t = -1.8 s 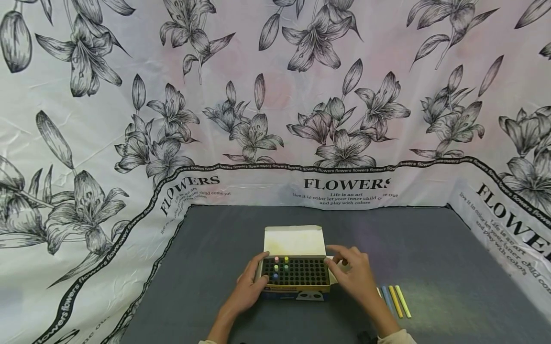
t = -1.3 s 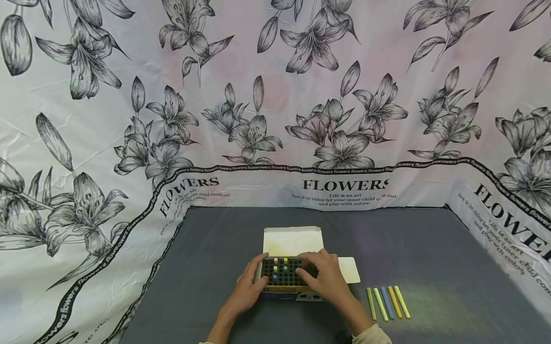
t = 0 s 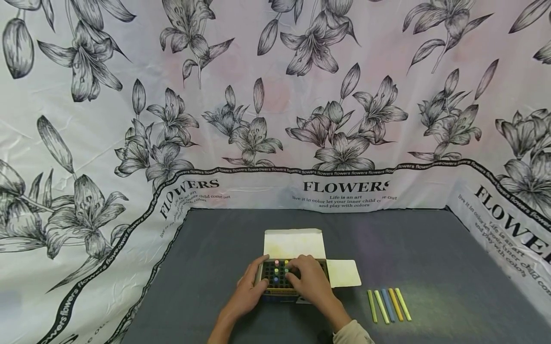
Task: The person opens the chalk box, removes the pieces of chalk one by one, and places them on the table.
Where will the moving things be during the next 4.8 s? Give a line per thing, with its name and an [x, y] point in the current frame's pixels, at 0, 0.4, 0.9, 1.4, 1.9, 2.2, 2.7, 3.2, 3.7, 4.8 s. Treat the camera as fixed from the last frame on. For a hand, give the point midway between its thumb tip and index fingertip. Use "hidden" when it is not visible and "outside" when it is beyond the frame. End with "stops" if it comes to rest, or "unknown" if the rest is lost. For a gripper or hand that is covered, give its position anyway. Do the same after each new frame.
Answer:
dark green chalk stick: [287, 270] [287, 270] [287, 269] [286, 266] [294, 264] [306, 263] [325, 262] [348, 263] [381, 270] [410, 300]
right hand: [290, 271] [290, 270] [289, 267] [290, 262] [299, 254] [311, 249] [328, 249] [351, 250] [382, 256] [405, 284]

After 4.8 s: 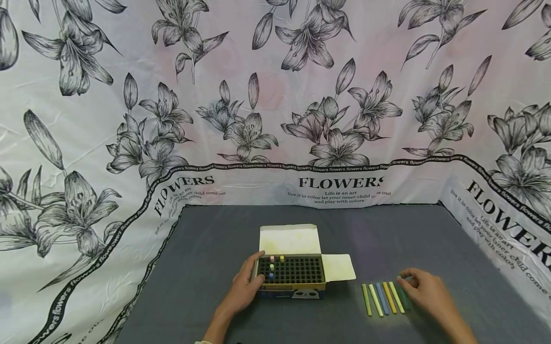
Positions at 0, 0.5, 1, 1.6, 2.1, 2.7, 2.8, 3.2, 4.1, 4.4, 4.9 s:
right hand: [398, 278] [397, 282] [397, 282] [381, 249] [352, 241] [315, 248] [308, 252] [296, 254] [287, 259] stops

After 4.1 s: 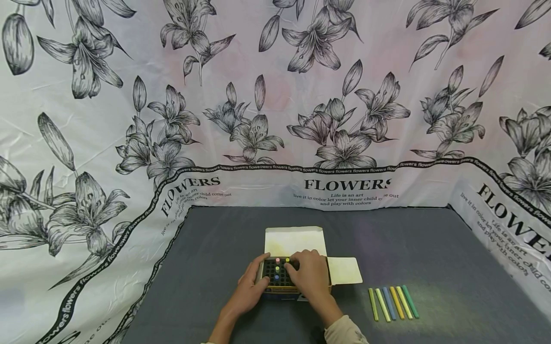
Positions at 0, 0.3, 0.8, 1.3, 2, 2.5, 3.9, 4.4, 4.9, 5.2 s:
bright yellow chalk stick: [288, 260] [288, 260] [287, 259] [286, 256] [288, 252] [302, 249] [377, 261] [406, 275] [416, 290] [418, 299]
right hand: [292, 261] [292, 261] [293, 259] [289, 256] [291, 250] [307, 241] [381, 249] [407, 261] [414, 277] [412, 283]

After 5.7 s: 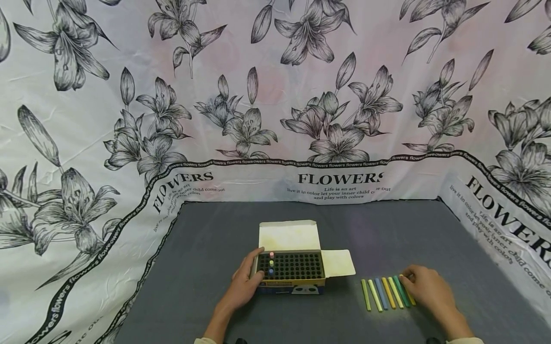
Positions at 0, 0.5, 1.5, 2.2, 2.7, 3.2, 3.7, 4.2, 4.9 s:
right hand: [402, 277] [402, 268] [347, 244] [313, 249] [285, 263] [276, 270] [275, 271] [274, 270] [275, 265]

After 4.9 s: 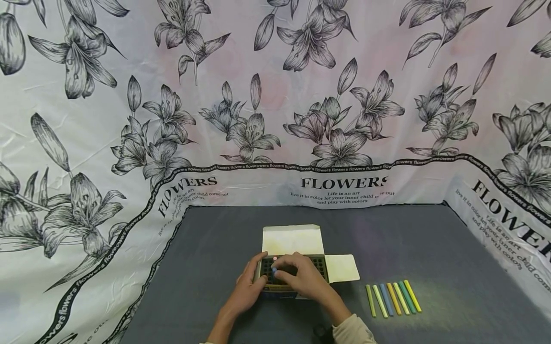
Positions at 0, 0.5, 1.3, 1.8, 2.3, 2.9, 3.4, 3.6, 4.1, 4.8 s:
bright blue chalk stick: [274, 270] [280, 263] [315, 249] [338, 252] [366, 259] [401, 268] [418, 286] [418, 291] stops
right hand: [278, 269] [284, 256] [319, 237] [341, 240] [369, 247] [399, 254] [413, 270] [413, 276] stops

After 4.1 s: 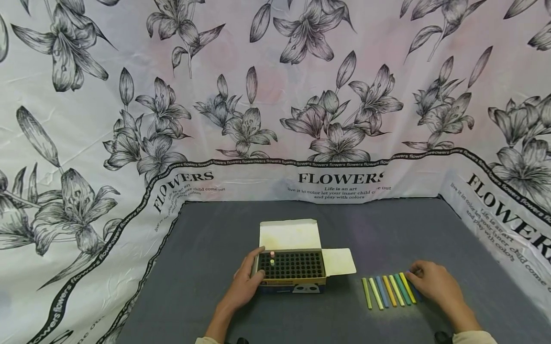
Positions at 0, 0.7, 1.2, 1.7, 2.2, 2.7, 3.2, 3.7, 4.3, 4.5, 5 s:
right hand: [408, 273] [408, 271] [395, 250] [371, 240] [353, 237] [325, 242] [294, 252] [277, 261] stops

